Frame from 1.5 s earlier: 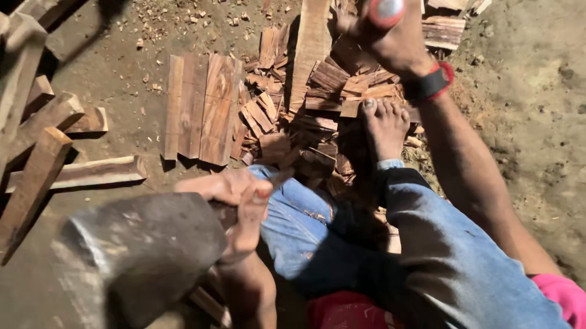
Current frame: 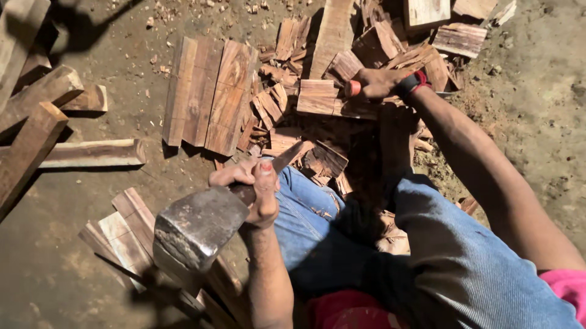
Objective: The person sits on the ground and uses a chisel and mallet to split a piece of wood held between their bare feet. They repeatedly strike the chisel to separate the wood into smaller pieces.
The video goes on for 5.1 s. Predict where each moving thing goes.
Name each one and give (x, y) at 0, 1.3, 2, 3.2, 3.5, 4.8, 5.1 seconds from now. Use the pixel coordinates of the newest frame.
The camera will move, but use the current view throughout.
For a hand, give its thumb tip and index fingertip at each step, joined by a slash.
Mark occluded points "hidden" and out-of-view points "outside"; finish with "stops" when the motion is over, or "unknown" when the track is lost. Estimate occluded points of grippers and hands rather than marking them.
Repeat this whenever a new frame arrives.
steel adze with dark wooden handle: (209, 219) (209, 225) (217, 232) (207, 217) (208, 215) (55, 274) (98, 137)
chisel with orange-red handle: (352, 88) (287, 68) (306, 74) (362, 51) (322, 68) (295, 85) (298, 84)
left hand: (264, 165)/(243, 172) (256, 164)/(238, 176) (262, 169)/(243, 182) (254, 166)/(239, 174) (262, 172)/(237, 173) (188, 235)/(190, 227) (221, 192)/(222, 204)
right hand: (357, 98)/(341, 83) (293, 87)/(294, 81) (302, 126)/(306, 122) (326, 60)/(339, 65) (293, 84)/(316, 79) (289, 105)/(290, 85) (295, 109)/(294, 82)

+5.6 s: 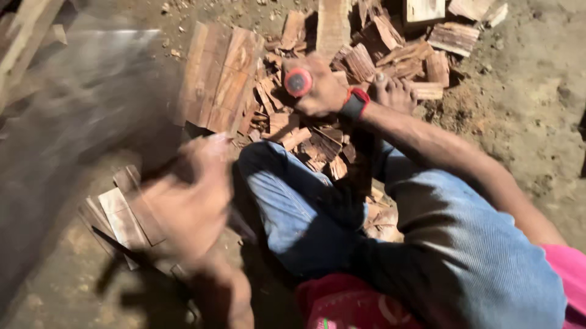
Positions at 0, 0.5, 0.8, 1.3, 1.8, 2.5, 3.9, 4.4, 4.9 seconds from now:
steel adze with dark wooden handle: (110, 105) (138, 105) (238, 119) (261, 135) (241, 155) (255, 129) (255, 129) (265, 124) (271, 121)
chisel with orange-red handle: (298, 82) (298, 76) (304, 83) (305, 122) (305, 122) (305, 122) (310, 168) (384, 35) (393, 39)
reddish notched wood piece: (374, 89) (374, 89) (374, 89) (376, 90) (383, 63) (392, 60) (390, 105) (394, 100) (394, 100)
left hand: (212, 161)/(208, 170) (226, 153)/(217, 156) (268, 132)/(259, 133) (278, 150)/(264, 143) (312, 107)/(304, 99) (339, 106)/(336, 101) (319, 156)/(313, 139) (274, 135)/(256, 117) (276, 134)/(266, 126)
right hand: (298, 99)/(285, 62) (299, 95)/(285, 61) (297, 101)/(288, 81) (360, 97)/(358, 70) (391, 66)/(372, 36) (402, 76)/(397, 45) (360, 144)/(333, 99) (364, 24)/(361, 35) (363, 32)/(363, 47)

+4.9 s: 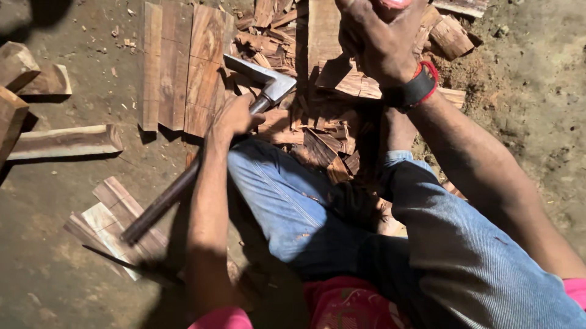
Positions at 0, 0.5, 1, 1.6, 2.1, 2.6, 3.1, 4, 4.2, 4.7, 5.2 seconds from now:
steel adze with dark wooden handle: (256, 106) (261, 107) (261, 103) (259, 84) (237, 111) outside (96, 174) (167, 91) (93, 188) (199, 194) (208, 186)
chisel with orange-red handle: (392, 5) (372, 11) (356, 15) (338, 51) (329, 57) (306, 55) (306, 57) (301, 145) (361, 34) (403, 7) (320, 27)
left hand: (264, 119)/(252, 111) (272, 119)/(265, 119) (269, 119)/(264, 108) (259, 126)/(244, 126) (253, 131)/(240, 129) (173, 147)/(162, 128) (122, 183)/(108, 170) (259, 130)/(247, 143) (245, 130)/(223, 140) (256, 143)/(238, 151) (278, 146)/(259, 140)

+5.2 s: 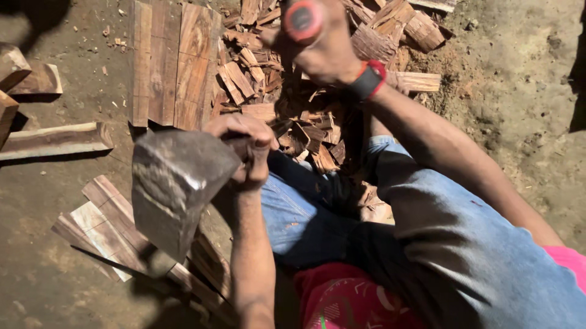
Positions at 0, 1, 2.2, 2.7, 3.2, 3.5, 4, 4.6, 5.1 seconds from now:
steel adze with dark wooden handle: (194, 169) (98, 169) (118, 158) (233, 181) (201, 162) (71, 203) (239, 73) (228, 77) (195, 140)
chisel with orange-red handle: (303, 23) (297, 51) (399, 16) (395, 12) (365, 14) (342, 39) (326, 61) (410, 16) (400, 6)
left hand: (264, 133)/(245, 127) (153, 176)/(140, 167) (253, 115)/(237, 118) (292, 119)/(278, 145) (273, 124)/(255, 117) (208, 150)/(192, 134) (284, 130)/(275, 125) (278, 124)/(262, 115) (265, 106)/(251, 116)
right hand: (272, 36)/(294, 32) (284, 66)/(294, 47) (348, 29)/(356, 34) (366, 12)/(358, 31) (322, 11)/(334, 32) (307, 48)/(326, 45) (306, 64)/(314, 46) (362, 17)/(366, 23) (362, 1)/(367, 13)

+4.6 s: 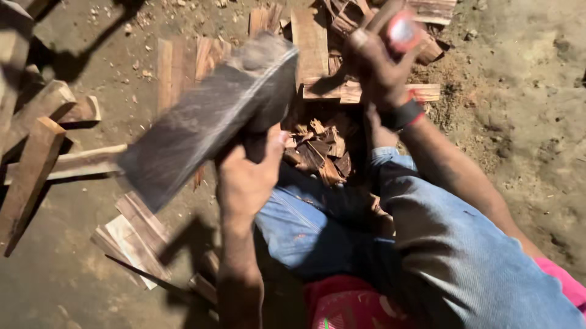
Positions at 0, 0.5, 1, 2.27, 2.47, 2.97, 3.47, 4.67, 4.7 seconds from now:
steel adze with dark wooden handle: (233, 101) (205, 159) (203, 166) (272, 95) (269, 67) (259, 81) (150, 139) (73, 71) (28, 114)
chisel with orange-red handle: (400, 34) (392, 25) (359, 33) hidden hidden hidden (409, 22) (333, 60) (333, 63)
left hand: (280, 141)/(267, 133) (269, 125)/(256, 134) (268, 139)/(254, 143) (265, 131)/(254, 113) (305, 128)/(287, 107) (281, 117)/(276, 98) (264, 135)/(241, 117) (152, 80)/(193, 91) (161, 93)/(201, 98)
right hand: (353, 39)/(359, 43) (354, 24)/(361, 33) (318, 39)/(340, 39) (316, 78)/(319, 60) (302, 82)/(304, 68) (289, 78)/(279, 51) (379, 17)/(389, 30) (304, 60)/(319, 65) (304, 62)/(319, 67)

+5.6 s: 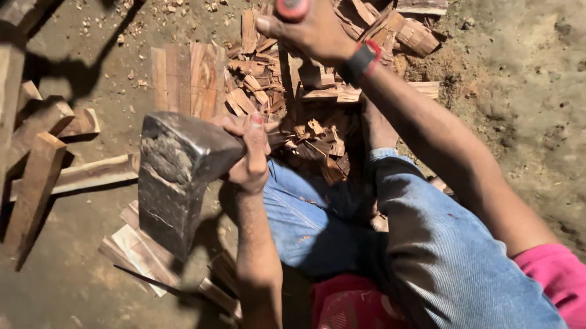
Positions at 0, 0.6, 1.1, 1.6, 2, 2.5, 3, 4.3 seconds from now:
steel adze with dark wooden handle: (190, 160) (138, 190) (129, 208) (130, 209) (126, 216) (260, 76) (278, 81) (169, 190)
chisel with orange-red handle: (292, 11) (362, 22) (365, 27) (353, 31) (341, 42) (333, 66) (334, 62) (380, 35)
left hand: (255, 122)/(241, 127) (206, 142)/(189, 153) (197, 150)/(179, 162) (201, 157)/(181, 166) (195, 200)/(179, 168) (280, 135)/(262, 124) (289, 118)/(271, 122) (229, 142)/(209, 151)
right hand: (265, 26)/(289, 33) (310, 34)/(323, 35) (323, 28)/(321, 25) (320, 36)/(327, 38) (302, 48)/(318, 52) (305, 74)/(320, 50) (305, 75)/(319, 47) (339, 36)/(351, 48)

